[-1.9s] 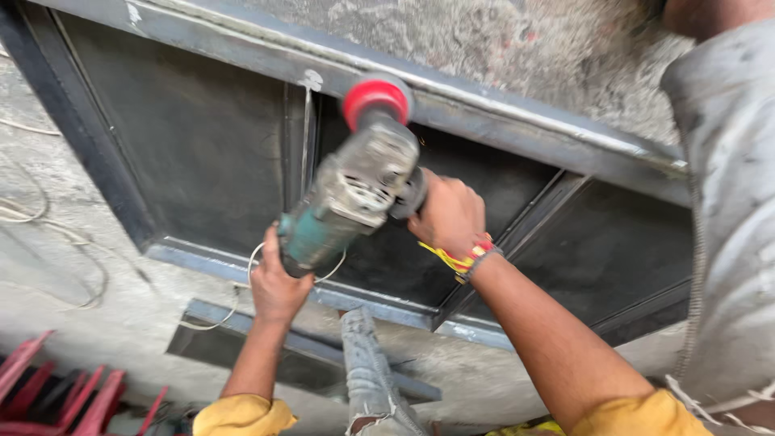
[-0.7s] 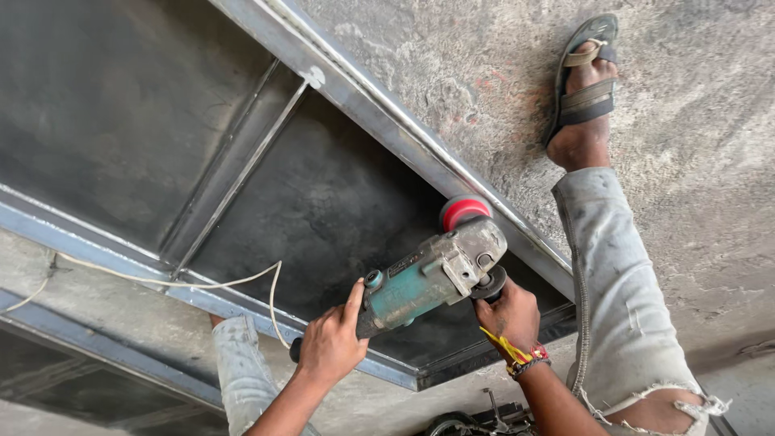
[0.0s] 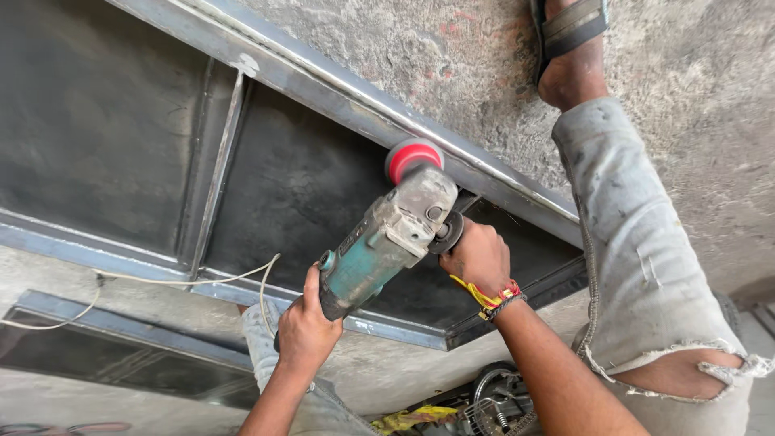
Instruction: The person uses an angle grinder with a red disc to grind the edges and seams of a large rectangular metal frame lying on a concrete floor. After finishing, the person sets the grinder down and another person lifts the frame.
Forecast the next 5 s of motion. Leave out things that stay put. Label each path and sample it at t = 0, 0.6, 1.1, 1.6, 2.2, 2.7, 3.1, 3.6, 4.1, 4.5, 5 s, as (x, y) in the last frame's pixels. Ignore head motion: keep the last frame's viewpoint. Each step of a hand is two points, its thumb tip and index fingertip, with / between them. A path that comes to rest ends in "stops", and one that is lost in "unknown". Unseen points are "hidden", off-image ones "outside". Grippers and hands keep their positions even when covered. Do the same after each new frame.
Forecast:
teal angle grinder with red disc: (385, 240) (372, 234) (371, 230) (380, 234) (391, 205) (330, 225) (316, 221) (328, 219) (304, 207) (318, 207) (398, 191)
left hand: (336, 313)/(312, 265) (312, 305)/(293, 250) (306, 300)/(288, 240) (315, 299)/(300, 243) (330, 291)/(303, 234) (295, 299)/(259, 258) (292, 300)/(250, 260) (297, 301)/(256, 257) (281, 289)/(238, 246) (285, 295)/(241, 252) (336, 276)/(312, 221)
right hand: (441, 250)/(449, 234) (432, 246)/(439, 231) (426, 247)/(431, 233) (427, 245)/(427, 230) (463, 215)/(475, 203) (397, 235)/(410, 214) (389, 225)/(400, 206) (400, 229)/(411, 206) (381, 219)/(394, 196) (388, 222)/(395, 192) (455, 216)/(469, 194)

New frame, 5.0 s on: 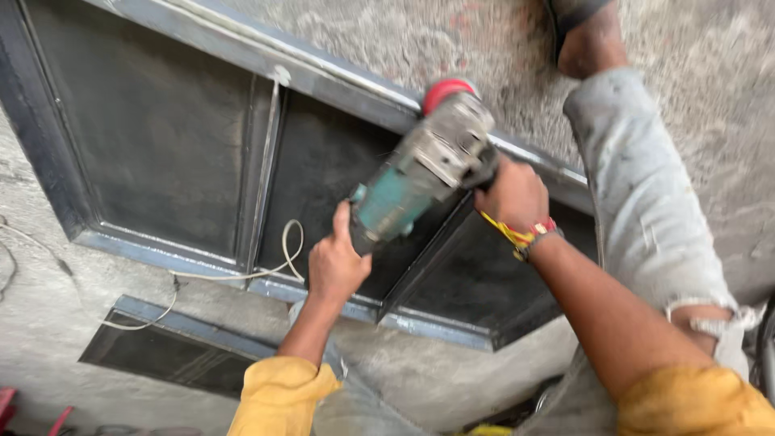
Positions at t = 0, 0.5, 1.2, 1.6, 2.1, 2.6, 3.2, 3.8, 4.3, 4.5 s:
teal angle grinder with red disc: (419, 172) (347, 165) (390, 220) (392, 222) (352, 201) (355, 190) (324, 181) (304, 173) (294, 167) (294, 164)
left hand: (368, 256)/(342, 204) (326, 240)/(286, 202) (342, 274)/(322, 231) (345, 277)/(325, 231) (327, 274)/(293, 235) (339, 272)/(300, 235) (318, 267)/(277, 232) (299, 267)/(251, 226) (257, 262)/(221, 202) (253, 264)/(218, 202)
right hand: (475, 191)/(488, 169) (414, 172)/(423, 148) (440, 233)/(444, 207) (439, 229)/(445, 210) (408, 207)/(418, 188) (416, 192)/(422, 175) (389, 179)/(396, 165) (370, 168)/(378, 156) (366, 183)/(378, 169) (366, 179)/(380, 166)

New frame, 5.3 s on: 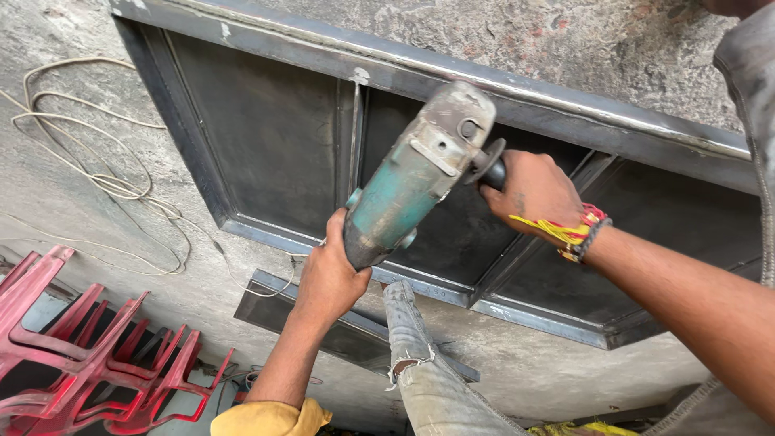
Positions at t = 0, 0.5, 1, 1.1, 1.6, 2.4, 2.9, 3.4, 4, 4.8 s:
teal angle grinder with red disc: (414, 176) (420, 176) (380, 170) (396, 171) (384, 169) (339, 161) (429, 186) (492, 207) (456, 201) (533, 187)
left hand: (367, 266)/(342, 203) (356, 257)/(340, 195) (340, 255)/(313, 201) (346, 254)/(321, 196) (341, 251)/(313, 196) (320, 251)/(284, 202) (389, 272)/(359, 217) (418, 269)/(411, 215) (395, 264)/(380, 217) (458, 271)/(445, 234)
right hand: (484, 191)/(496, 173) (477, 198)/(492, 186) (442, 186)/(457, 171) (457, 191)/(472, 177) (444, 188)/(457, 170) (393, 165)/(406, 145) (488, 200)/(503, 183) (545, 221)/(553, 205) (510, 212)/(514, 194) (633, 169)/(641, 148)

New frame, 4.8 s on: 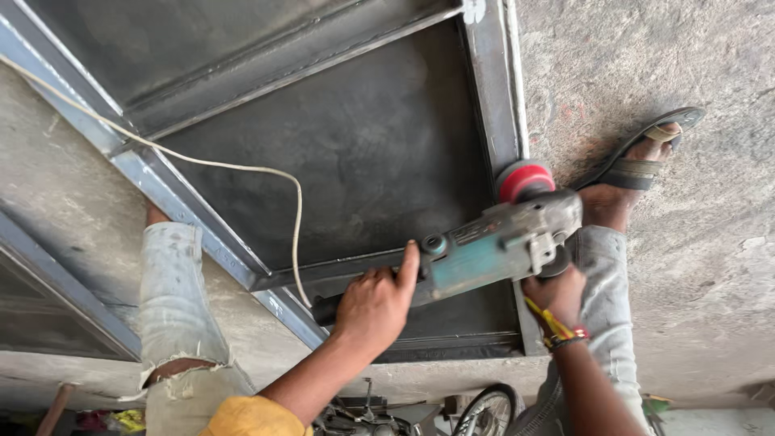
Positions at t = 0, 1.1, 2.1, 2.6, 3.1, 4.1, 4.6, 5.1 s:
teal angle grinder with red disc: (490, 248) (541, 190) (513, 59) outside outside (460, 98) (456, 29) outside
left hand: (395, 285)/(409, 241) (446, 276)/(451, 208) (397, 188)/(386, 100) (351, 86)/outside (359, 133)/(315, 27) (380, 206)/(352, 133) (382, 161)/(342, 84) (346, 99)/(295, 7)
right hand: (530, 273)/(540, 263) (564, 202)/(573, 187) (557, 74)/(576, 57) outside outside (542, 103)/(570, 96) (540, 26)/(564, 9) outside

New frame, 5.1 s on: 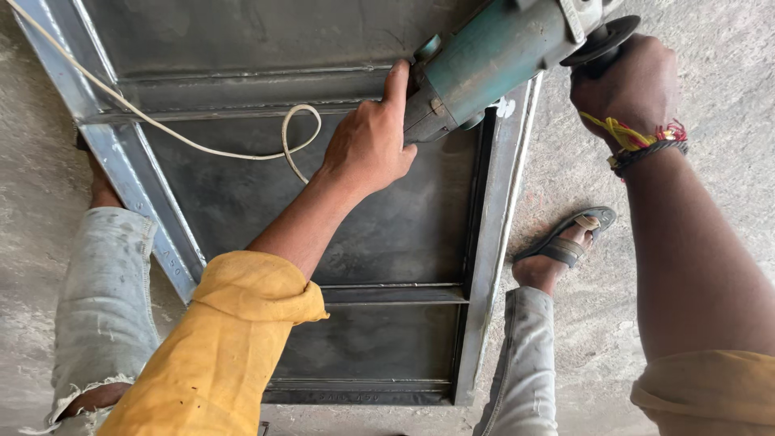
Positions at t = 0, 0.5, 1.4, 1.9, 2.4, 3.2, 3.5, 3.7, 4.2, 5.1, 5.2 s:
teal angle grinder with red disc: (490, 61) (481, 172) (515, 131) (489, 164) (511, 120) (452, 238) (482, 200) (474, 237) (469, 290) (456, 223) (465, 235)
left hand: (410, 145)/(399, 61) (392, 235)/(394, 167) (414, 200)/(417, 128) (398, 220)/(402, 148) (407, 196)/(408, 120) (372, 279)/(380, 218) (392, 256)/(398, 190) (382, 278)/(399, 219) (378, 304)/(402, 265) (368, 268)/(385, 195) (382, 274)/(407, 203)
right hand: (578, 63)/(597, 67) (534, 195)/(551, 193) (565, 163)/(580, 161) (541, 197)/(567, 199) (559, 149)/(576, 148) (498, 259)/(512, 253) (523, 226)/(540, 224) (508, 264)/(519, 258) (489, 315)/(493, 307) (498, 265)/(508, 255) (499, 282)/(508, 272)

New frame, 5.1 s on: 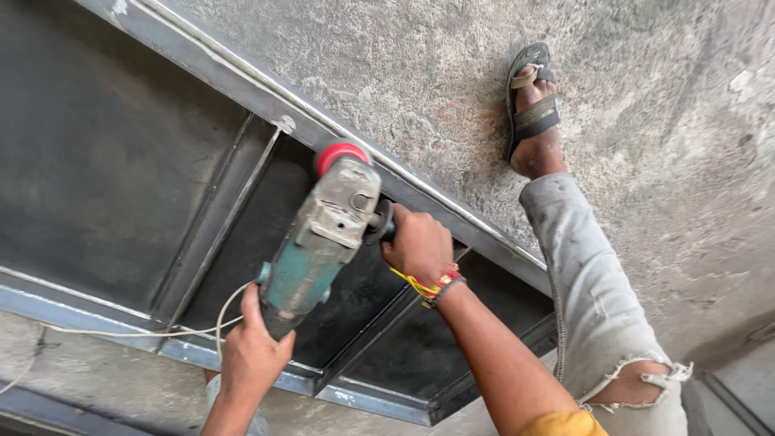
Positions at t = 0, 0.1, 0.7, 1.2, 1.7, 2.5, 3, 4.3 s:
teal angle grinder with red disc: (321, 245) (342, 242) (416, 263) (382, 240) (387, 241) (362, 191) (427, 232) (326, 154)
left hand: (292, 331)/(250, 280) (306, 325)/(270, 270) (360, 342)/(343, 277) (338, 336)/(307, 269) (351, 344)/(311, 280) (346, 311)/(288, 248) (400, 342)/(355, 280) (288, 281)/(229, 220)
right hand: (386, 240)/(393, 221) (409, 247)/(417, 227) (470, 269)/(476, 254) (446, 253)/(452, 238) (450, 241)/(461, 223) (424, 176)/(425, 161) (470, 217)/(470, 206) (381, 139)/(392, 120)

